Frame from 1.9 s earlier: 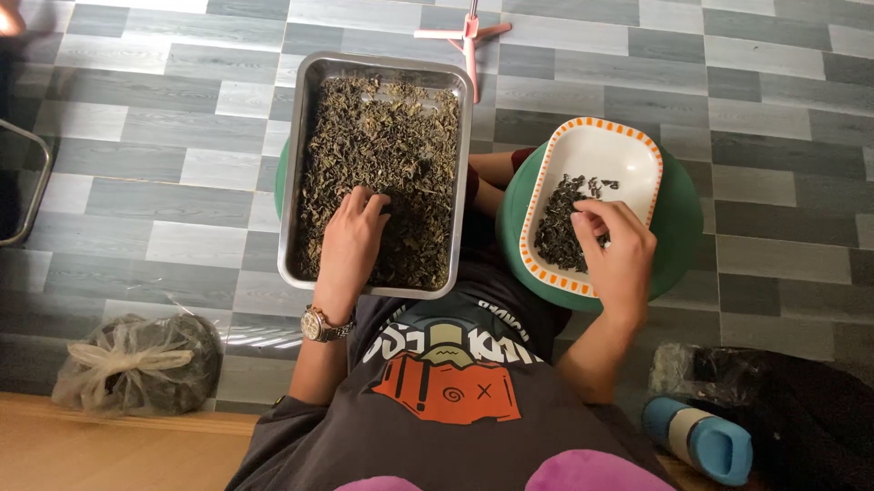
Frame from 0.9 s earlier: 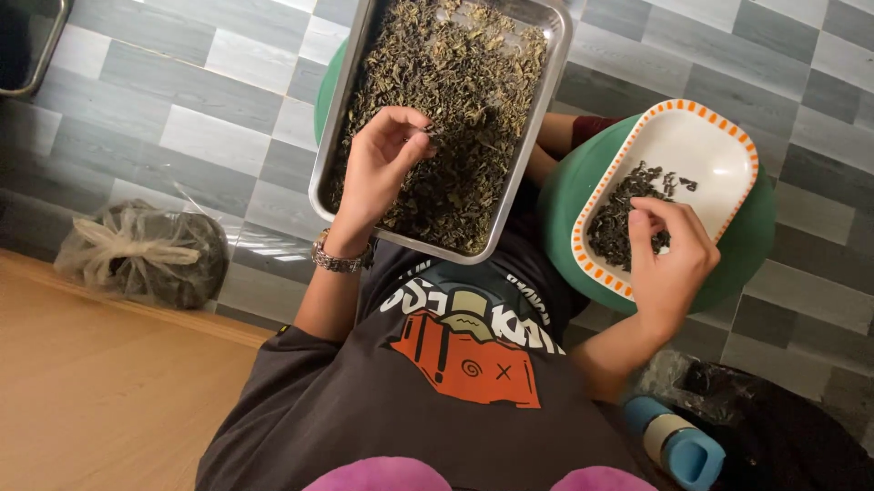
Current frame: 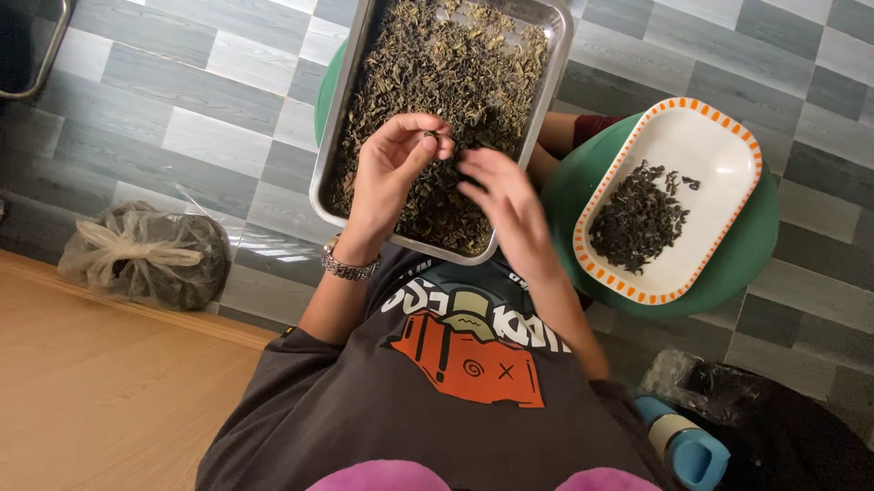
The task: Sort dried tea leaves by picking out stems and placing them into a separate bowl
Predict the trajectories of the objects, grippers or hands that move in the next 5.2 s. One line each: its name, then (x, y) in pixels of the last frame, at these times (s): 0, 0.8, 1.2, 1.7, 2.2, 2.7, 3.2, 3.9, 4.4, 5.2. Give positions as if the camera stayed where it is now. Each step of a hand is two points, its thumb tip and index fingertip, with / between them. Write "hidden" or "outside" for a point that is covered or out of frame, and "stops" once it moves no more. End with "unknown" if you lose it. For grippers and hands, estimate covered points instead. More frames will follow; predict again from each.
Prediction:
left hand: (434, 140)/(439, 123) (423, 148)/(426, 136) (426, 150)/(430, 142) (431, 144)/(432, 137) (468, 175)/(470, 166) (477, 180)/(476, 169) (474, 176)/(475, 165) (463, 173)/(464, 162) (472, 182)/(477, 172) (470, 189)/(479, 188)
right hand: (501, 198)/(484, 151) (471, 203)/(461, 187) (468, 206)/(458, 198) (471, 203)/(464, 191) (477, 185)/(493, 164) (489, 178)/(492, 170) (484, 174)/(485, 175) (490, 176)/(496, 177) (483, 188)/(474, 178) (485, 183)/(465, 188)

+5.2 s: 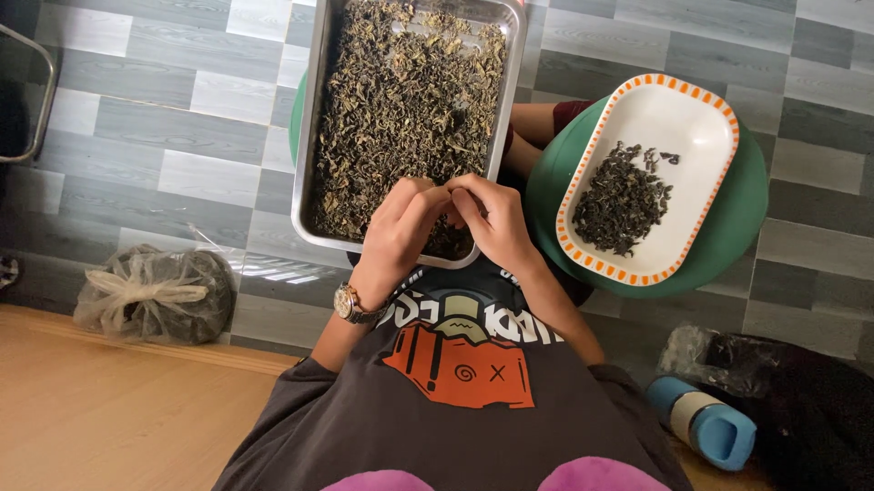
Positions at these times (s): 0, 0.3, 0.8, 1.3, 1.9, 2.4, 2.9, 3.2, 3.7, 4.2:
left hand: (442, 195)/(450, 193) (446, 205)/(454, 207) (451, 199)/(448, 189) (460, 208)/(453, 186) (416, 182)/(400, 173) (424, 194)/(425, 155) (405, 182)/(412, 166) (393, 165)/(397, 153) (406, 165)/(406, 155) (413, 167)/(407, 164)
right hand: (458, 186)/(439, 193) (457, 189)/(436, 198) (455, 201)/(441, 199) (466, 203)/(456, 207) (643, 180)/(635, 181) (661, 183)/(670, 176) (647, 183)/(647, 178) (639, 182)/(641, 179) (635, 184)/(637, 180) (632, 184)/(631, 180)

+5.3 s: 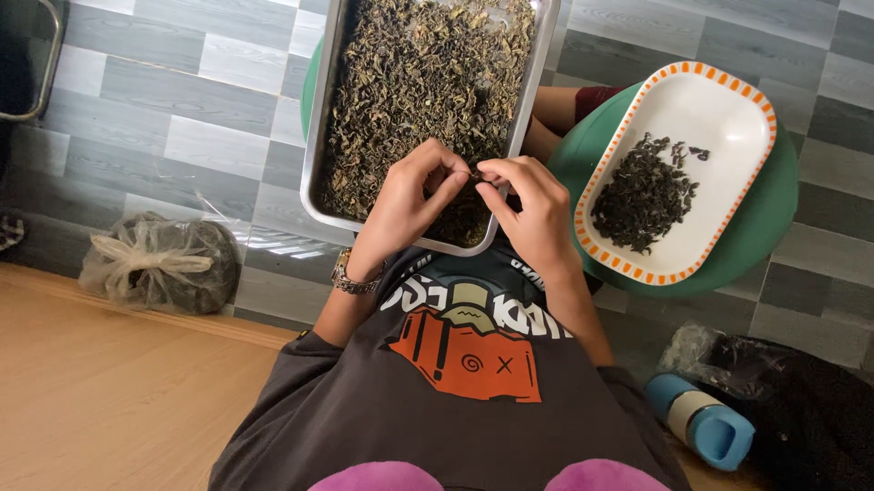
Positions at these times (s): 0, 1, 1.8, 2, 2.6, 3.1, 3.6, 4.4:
dried tea leaf: hidden hidden hidden hidden hidden (471, 153) (474, 168) (490, 181)
left hand: (465, 173)/(467, 172) (461, 184)/(457, 184) (463, 184)/(459, 183) (470, 176)/(471, 177) (464, 162)/(458, 155) (466, 156)/(466, 151) (462, 162)/(470, 156) (484, 175)/(491, 171)
right hand: (480, 178)/(481, 166) (470, 181)/(473, 189) (463, 189)/(464, 177) (476, 178)/(475, 175) (637, 173)/(639, 173) (651, 181)/(663, 167) (484, 181)/(493, 166) (491, 176)/(493, 176)

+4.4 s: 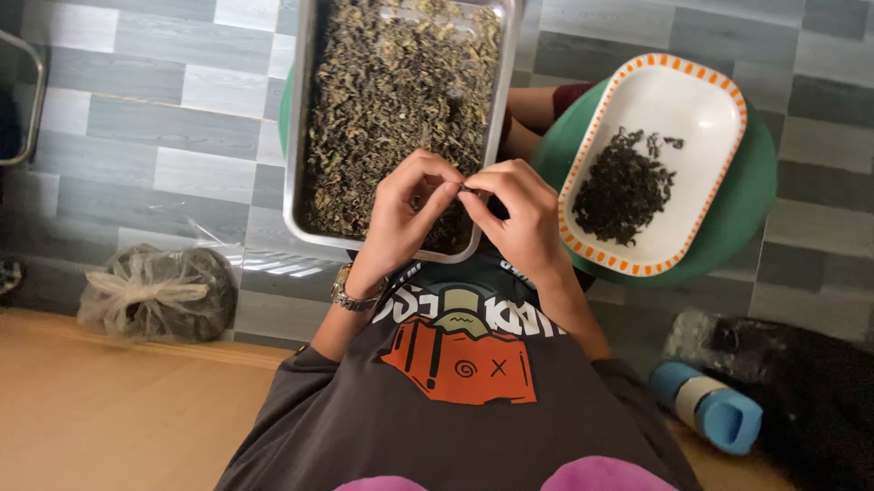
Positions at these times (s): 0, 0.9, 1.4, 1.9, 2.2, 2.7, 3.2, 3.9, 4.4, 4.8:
left hand: (456, 182)/(463, 178) (415, 210)/(389, 158) (397, 186)/(397, 158) (397, 182)/(389, 153) (396, 186)/(384, 164) (395, 191)/(386, 157) (392, 180)/(392, 153) stops
right hand: (463, 183)/(465, 183) (642, 176)/(650, 170) (486, 198)/(493, 179) (415, 190)/(410, 157) (411, 185)/(412, 157) (415, 170)/(406, 155) (414, 165)/(405, 156) (412, 165)/(403, 158) (413, 158)/(409, 156) (418, 153)/(414, 153)

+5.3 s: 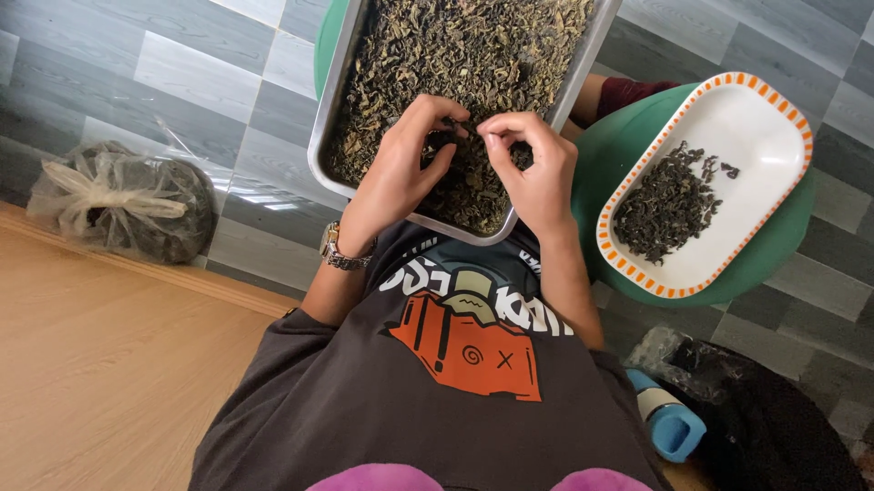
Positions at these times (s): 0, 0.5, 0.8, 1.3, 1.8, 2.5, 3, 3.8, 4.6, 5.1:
dried tea leaf: (462, 130) (463, 136) (464, 137) (469, 131) (483, 139) (503, 145) hidden hidden hidden hidden
left hand: (451, 144)/(466, 113) (456, 142)/(467, 113) (461, 143)/(469, 114) (449, 133)/(469, 113) (450, 135)/(466, 110) (482, 143)/(484, 113) (541, 184)/(547, 157) (550, 212)/(582, 199) (448, 140)/(432, 128) (453, 163)/(440, 134)
right hand: (488, 129)/(486, 131) (471, 143)/(471, 140) (471, 142)/(474, 140) (481, 137)/(477, 125) (490, 138)/(487, 134) (514, 143)/(506, 130) (696, 203)/(697, 194) (542, 205)/(545, 208) (718, 215)/(737, 208) (484, 166)/(486, 148)

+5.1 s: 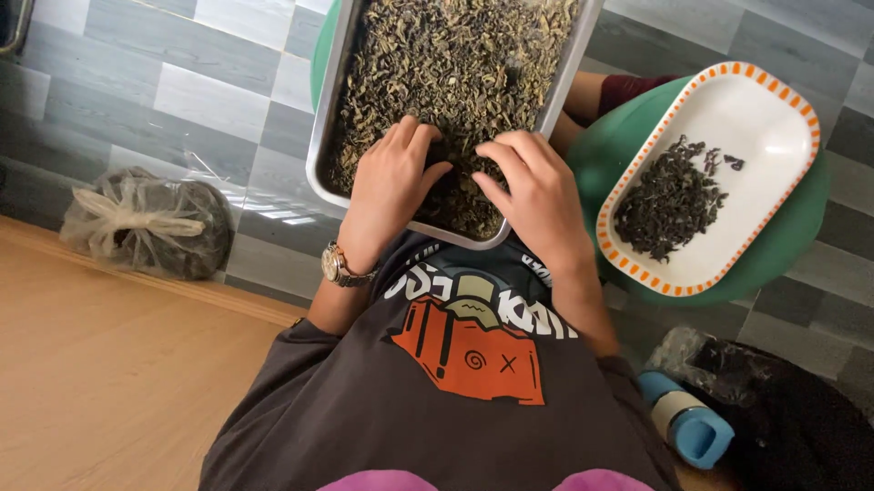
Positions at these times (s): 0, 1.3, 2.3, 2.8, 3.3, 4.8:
dried tea leaf: hidden hidden hidden (443, 148) (461, 158) (494, 169)
left hand: (449, 167)/(434, 139) (432, 140)/(431, 135) (445, 162)/(440, 153) (442, 152)/(439, 146) (455, 156)/(456, 147) (474, 172)/(482, 162)
right hand: (477, 168)/(477, 150) (476, 154)/(480, 143) (480, 150)/(478, 142) (479, 151)/(475, 145) (470, 159)/(465, 153) (509, 170)/(508, 158)

